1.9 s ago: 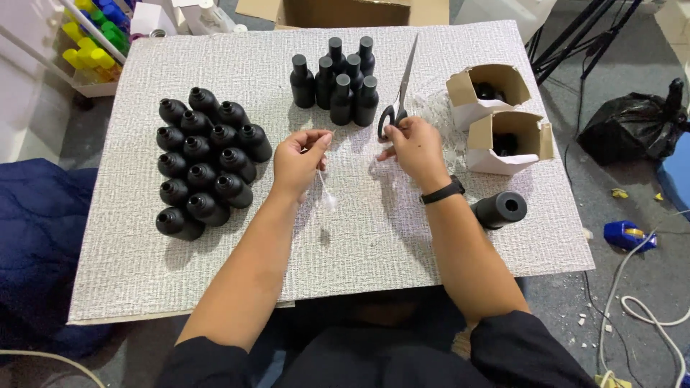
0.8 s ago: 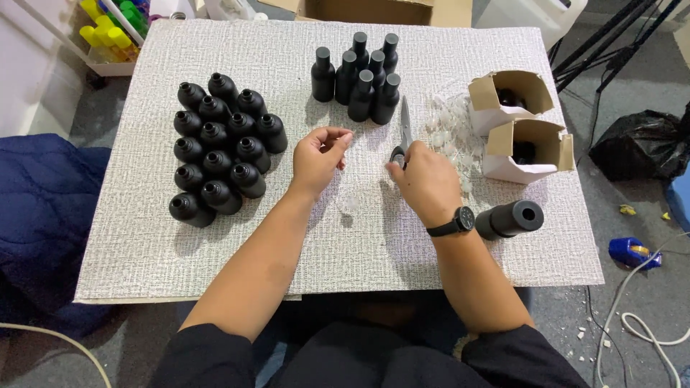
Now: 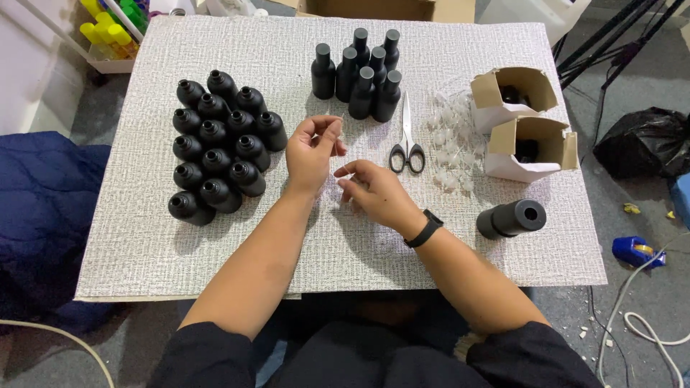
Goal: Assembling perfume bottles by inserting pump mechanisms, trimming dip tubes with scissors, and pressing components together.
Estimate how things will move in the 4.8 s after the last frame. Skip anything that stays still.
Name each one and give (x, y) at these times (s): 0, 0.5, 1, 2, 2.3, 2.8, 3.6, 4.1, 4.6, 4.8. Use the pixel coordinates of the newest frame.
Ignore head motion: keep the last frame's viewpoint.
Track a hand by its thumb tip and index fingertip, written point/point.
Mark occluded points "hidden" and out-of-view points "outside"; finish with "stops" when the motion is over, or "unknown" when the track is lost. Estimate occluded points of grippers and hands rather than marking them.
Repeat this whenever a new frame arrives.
clear pump with dip tube: (339, 181) (352, 144) (350, 144) (353, 140) (362, 134) (369, 134) (382, 125) (402, 109) (418, 106) (426, 104)
black perfume bottle: (271, 130) (271, 130) (275, 129) (327, 137) (343, 139) (348, 140) (349, 138) (344, 137) (324, 126) (324, 128)
left hand: (337, 121)/(339, 120) (279, 107)/(248, 90) (279, 139)/(272, 120) (328, 134)/(321, 126) (347, 134)/(339, 127) (351, 129)/(343, 124) (353, 135)/(345, 119) (356, 142)/(342, 114) (336, 129)/(325, 102) (340, 132)/(327, 109)
right hand: (340, 183)/(338, 177) (356, 157)/(348, 160) (356, 157)/(347, 160) (356, 151)/(346, 154) (365, 145)/(355, 149) (384, 139)/(360, 145) (380, 130)/(386, 121) (410, 120)/(415, 110) (430, 113)/(434, 100) (438, 113)/(444, 100)

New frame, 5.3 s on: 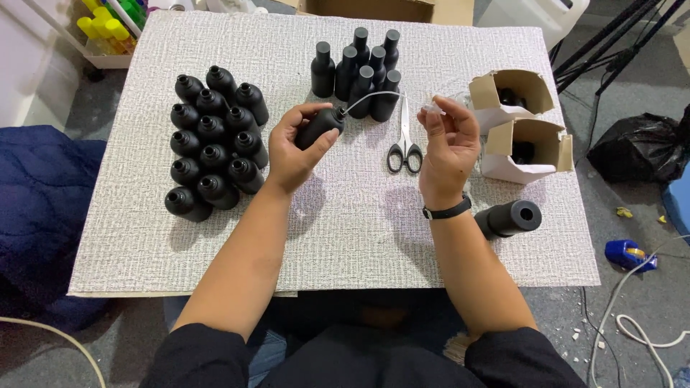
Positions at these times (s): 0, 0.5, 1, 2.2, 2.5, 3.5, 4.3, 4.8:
clear pump with dip tube: (424, 106) (409, 114) (398, 122) (389, 128) (388, 130) (371, 141) (361, 148) (363, 150)
black perfume bottle: (320, 127) (325, 135) (329, 141) (332, 146) (332, 149) (339, 155) stops
left hand: (338, 130)/(329, 107) (344, 138)/(337, 115) (349, 146)/(344, 124) (348, 153)/(346, 132) (351, 159)/(348, 134) (354, 157)/(355, 141) (349, 153)/(355, 152) (351, 150)/(357, 153)
right hand: (436, 115)/(440, 103) (419, 118)/(422, 105) (404, 126)/(409, 110) (392, 131)/(395, 122) (393, 130)/(394, 122) (376, 144)/(377, 136) (367, 151)/(366, 143) (365, 148)/(363, 139)

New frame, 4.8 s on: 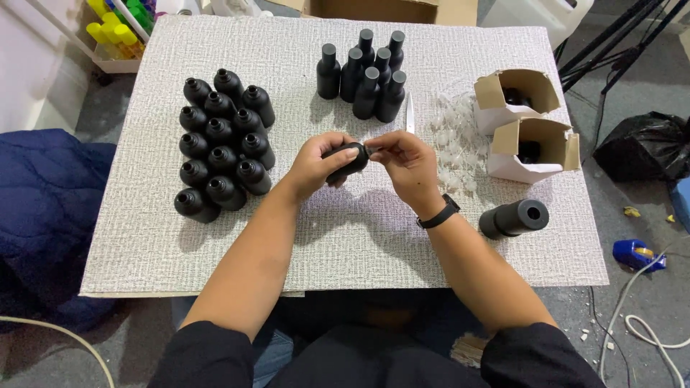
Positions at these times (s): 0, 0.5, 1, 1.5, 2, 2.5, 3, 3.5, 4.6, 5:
clear pump with dip tube: (369, 150) (376, 147) (376, 138) (372, 147) (378, 151) (384, 157) (388, 159) (388, 158) (363, 124) (349, 117)
black perfume bottle: (345, 160) (351, 157) (360, 152) (365, 157) (374, 158) (381, 166) (388, 168) (387, 168) (355, 149) (340, 144)
small black collar: hidden hidden hidden hidden hidden hidden hidden hidden (534, 110) (390, 132)
left hand: (357, 151)/(363, 154) (363, 156)/(362, 147) (374, 162)/(362, 139) (374, 171)/(367, 143) (379, 173)/(376, 149) (391, 184)/(383, 153) (395, 185)/(389, 153) (392, 184)/(388, 153) (357, 147)/(360, 131) (341, 133)/(346, 121)
right hand: (371, 149)/(369, 139) (376, 144)/(376, 135) (371, 140)/(377, 124) (423, 120)/(423, 109) (552, 143)/(545, 137) (520, 155)/(511, 149) (526, 163)/(516, 153) (524, 161)/(513, 152) (539, 120)/(536, 101) (388, 146)/(406, 126)

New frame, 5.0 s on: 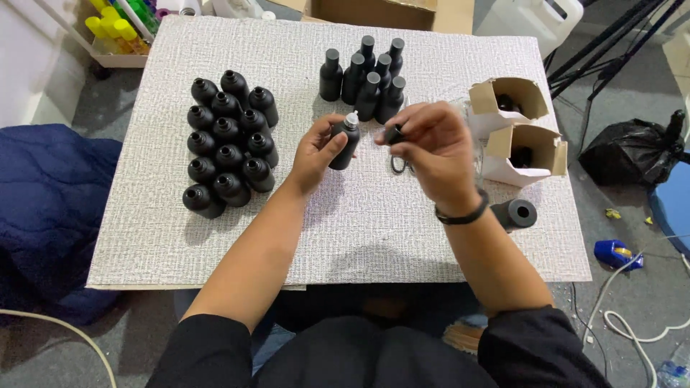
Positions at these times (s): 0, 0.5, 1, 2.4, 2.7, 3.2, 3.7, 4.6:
clear pump with dip tube: (353, 119) (364, 122) (364, 125) (370, 142) stops
small black collar: (392, 135) (394, 124) (386, 122) (378, 142) stops
left hand: (344, 134)/(348, 123) (355, 135)/(351, 121) (356, 138)/(341, 117) (367, 155)/(352, 131) (369, 157)/(353, 134) stops
right hand: (391, 148)/(408, 130) (391, 129)/(397, 129) (387, 128)/(395, 111) (381, 140)/(375, 134) (384, 138)/(375, 133) (379, 138)/(374, 135) (378, 137)/(371, 139) (383, 140)/(376, 135)

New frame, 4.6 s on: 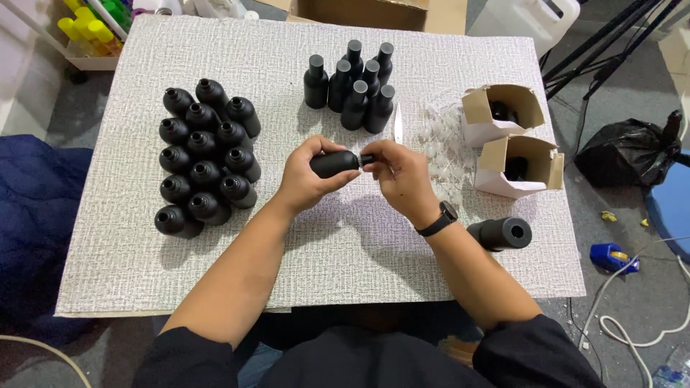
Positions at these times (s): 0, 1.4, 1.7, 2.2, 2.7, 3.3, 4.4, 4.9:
black perfume bottle: (334, 164) (295, 191) (289, 212) (281, 218) (295, 236) (312, 241) (313, 252) (313, 252)
small black collar: (368, 160) (330, 179) (325, 201) (325, 210) (345, 236) (356, 243) (359, 251) (360, 249)
black cylindrical pressing tool: (501, 234) (505, 243) (516, 254) (441, 231) (408, 242) (403, 243) stops
left hand: (357, 177)/(340, 154) (311, 196)/(302, 177) (307, 219)/(299, 200) (308, 229)/(295, 196) (323, 256)/(311, 216) (342, 264)/(330, 223) (346, 276)/(330, 232) (347, 272)/(328, 231)
right hand: (371, 157)/(363, 153) (490, 259)/(508, 223) (527, 270)/(539, 256) (422, 266)/(439, 211) (376, 270)/(386, 213) (379, 264)/(378, 219) (380, 281)/(379, 222) (374, 278)/(376, 218)

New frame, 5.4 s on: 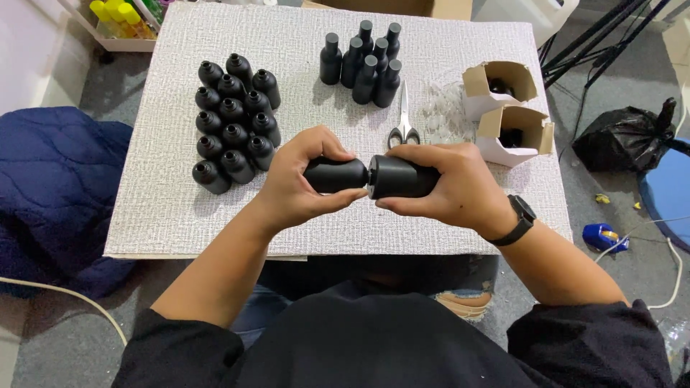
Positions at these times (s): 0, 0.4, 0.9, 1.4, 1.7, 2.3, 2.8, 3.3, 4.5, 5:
black perfume bottle: (335, 176) (337, 179) (352, 180) (355, 189) (352, 192) (350, 186) (345, 190) (340, 185) (344, 184) (345, 181)
small black collar: (372, 177) (370, 180) (386, 177) (389, 185) (386, 188) (385, 181) (373, 184) (372, 182) (376, 182) (372, 176)
black cylindrical pressing tool: (408, 177) (405, 180) (422, 176) (423, 183) (421, 186) (421, 180) (408, 181) (408, 181) (412, 179) (406, 173)
left hand: (362, 192)/(345, 161) (361, 195)/(347, 166) (359, 201)/(367, 165) (370, 211)/(374, 184) (363, 215)/(371, 182) (362, 210)/(372, 171) (356, 213)/(360, 174) (350, 203)/(353, 180) (360, 199)/(358, 180) (357, 200)/(351, 174)
right hand: (384, 204)/(385, 156) (382, 205)/(383, 160) (401, 199)/(400, 154) (400, 198)/(403, 161) (397, 208)/(400, 164) (401, 205)/(400, 156) (390, 208)/(385, 162) (387, 200)/(388, 162) (391, 204)/(388, 159) (389, 202)/(382, 154)

